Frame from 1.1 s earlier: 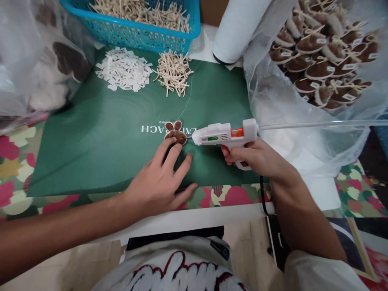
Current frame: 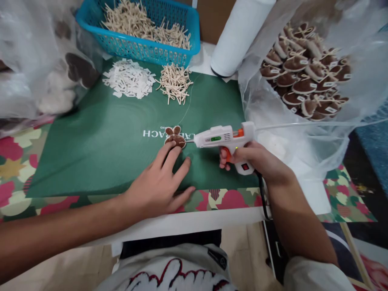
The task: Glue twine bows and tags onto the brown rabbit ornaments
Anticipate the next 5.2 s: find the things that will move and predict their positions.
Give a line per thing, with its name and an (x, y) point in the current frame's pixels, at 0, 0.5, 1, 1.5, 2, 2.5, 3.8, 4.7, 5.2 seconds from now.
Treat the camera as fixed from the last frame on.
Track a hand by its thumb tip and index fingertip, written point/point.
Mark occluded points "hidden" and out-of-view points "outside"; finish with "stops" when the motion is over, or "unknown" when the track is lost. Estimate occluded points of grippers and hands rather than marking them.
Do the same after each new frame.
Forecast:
white hot glue gun: (227, 139) (269, 134) (270, 142) (268, 145) (266, 148) stops
twine bow: hidden hidden hidden hidden (182, 100) (176, 127) (170, 130) (171, 134) (173, 133)
left hand: (191, 184)/(189, 160) (191, 183)/(188, 160) (191, 183)/(188, 161) (190, 184)/(187, 163) (191, 187)/(185, 166) (191, 185)/(188, 162) (179, 136)/(168, 128) (179, 144)/(169, 135) (174, 133)/(170, 138)
right hand: (229, 158)/(224, 155) (262, 144)/(260, 142) (268, 139)/(281, 161) (241, 131)/(238, 135) (184, 100)/(182, 103) (177, 122)/(176, 123) (172, 126)/(170, 129) (174, 130)/(170, 134) (176, 130)/(174, 133)

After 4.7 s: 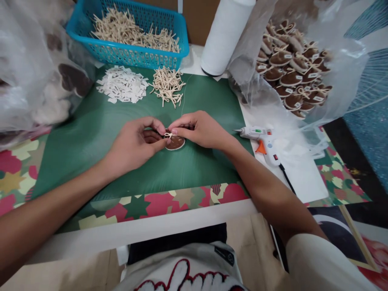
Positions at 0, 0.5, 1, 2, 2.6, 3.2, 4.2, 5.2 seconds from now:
left hand: (177, 143)/(166, 136) (171, 134)/(168, 139) (175, 140)/(167, 139) (171, 141)/(168, 141) (171, 140)/(168, 141) (171, 141)/(169, 141) (167, 138)/(166, 138) (167, 136)/(164, 134)
right hand: (171, 131)/(167, 135) (173, 131)/(171, 134) (174, 132)/(172, 134) (171, 132)/(172, 134) (173, 134)/(173, 134) (174, 131)/(173, 133) (172, 120)/(184, 128) (178, 125)/(175, 129)

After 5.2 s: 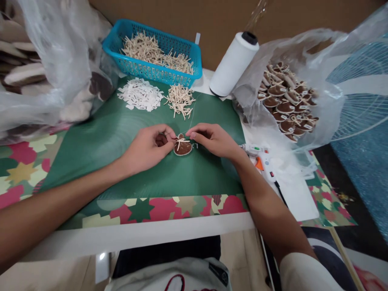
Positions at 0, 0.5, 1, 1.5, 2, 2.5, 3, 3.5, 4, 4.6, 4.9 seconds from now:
brown rabbit ornament: (182, 146) (182, 146) (182, 146) (182, 146) (182, 146) (182, 146) (182, 147) (182, 146) (180, 145) (169, 146) (168, 147)
twine bow: (181, 141) (180, 141) (180, 141) (180, 141) (181, 141) (181, 141) (180, 141) (180, 141) (178, 140) (167, 142) (166, 143)
left hand: (178, 143)/(175, 141) (181, 154)/(181, 133) (180, 153)/(182, 137) (181, 153)/(182, 139) (181, 153)/(182, 141) (181, 153)/(182, 140) (182, 153)/(183, 141) (181, 154)/(183, 141) (179, 152)/(180, 137) (168, 156)/(176, 132) (166, 157)/(175, 131)
right hand: (188, 135)/(185, 138) (187, 139)/(188, 144) (191, 133)/(195, 141) (191, 131)/(201, 142) (189, 137)/(190, 140) (185, 133)/(189, 141) (182, 139)/(184, 140) (190, 130)/(194, 139) (211, 115)/(213, 126) (150, 103)/(146, 101) (149, 102)/(148, 106)

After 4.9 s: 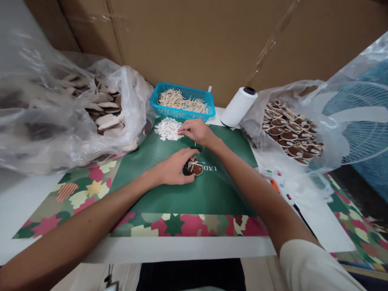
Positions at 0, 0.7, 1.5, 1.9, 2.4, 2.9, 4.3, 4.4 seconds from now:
brown rabbit ornament: (195, 167) (196, 165) (192, 154) (187, 156) (173, 146) (194, 168) stops
twine bow: (193, 164) (195, 162) (190, 150) (185, 153) (171, 142) (193, 165) stops
small white tag: (179, 133) (202, 141) (212, 162) (213, 163) (215, 162) (208, 169) (205, 172) (205, 172)
left hand: (194, 176)/(200, 155) (192, 174)/(202, 158) (194, 166)/(192, 149) (191, 168)/(189, 154) (176, 155)/(177, 144) (192, 177)/(201, 166) (194, 172)/(194, 169) (194, 173)/(195, 169)
right hand: (180, 133)/(178, 136) (203, 143)/(201, 143) (214, 160)/(211, 164) (213, 161)/(212, 166) (215, 160)/(216, 167) (208, 166)/(207, 170) (207, 176)/(204, 177) (207, 175)/(204, 175)

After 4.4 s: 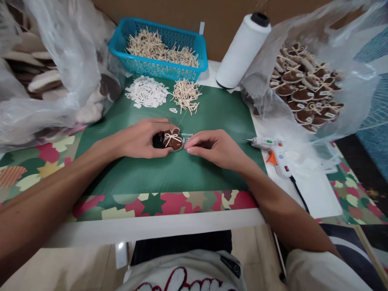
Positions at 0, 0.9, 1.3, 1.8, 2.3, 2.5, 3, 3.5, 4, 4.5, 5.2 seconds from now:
small white tag: (186, 148) (183, 141) (181, 142) (179, 139) (179, 139) (179, 139) (178, 140) (178, 141) stops
left hand: (172, 149)/(175, 144) (177, 147)/(179, 135) (177, 147)/(180, 135) (175, 145)/(174, 138) (174, 144)/(172, 140) (174, 145)/(174, 138) (174, 144)/(173, 139) (173, 147)/(177, 134) (173, 146)/(176, 137) (173, 147)/(176, 137) (174, 149)/(184, 134)
right hand: (188, 151)/(185, 152) (185, 138)/(184, 141) (183, 139)/(184, 139) (186, 144)/(178, 144) (184, 146)/(175, 142) (189, 140)/(181, 140) (183, 147)/(175, 142) (187, 143)/(179, 145) (187, 144)/(177, 144) (186, 144)/(177, 144) (186, 142)/(183, 138)

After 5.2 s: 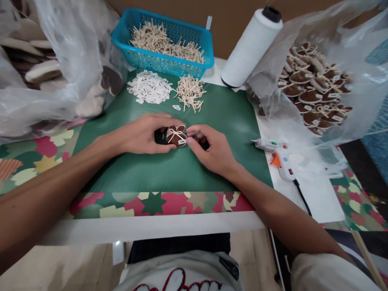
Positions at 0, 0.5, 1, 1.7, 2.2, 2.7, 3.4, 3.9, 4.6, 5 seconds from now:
brown rabbit ornament: (176, 137) (179, 139) (180, 144) (185, 142) (185, 141) (185, 142) (185, 144) (184, 145) stops
twine bow: (176, 133) (178, 137) (179, 142) (184, 139) (184, 139) (185, 139) (184, 141) stops
small white tag: (182, 141) (185, 146) (186, 150) (188, 150) (188, 149) (189, 150) (188, 152) (187, 153) (182, 155) (183, 153)
left hand: (176, 147)/(187, 132) (177, 150)/(192, 121) (180, 155)/(198, 129) (185, 149)/(194, 126) unknown

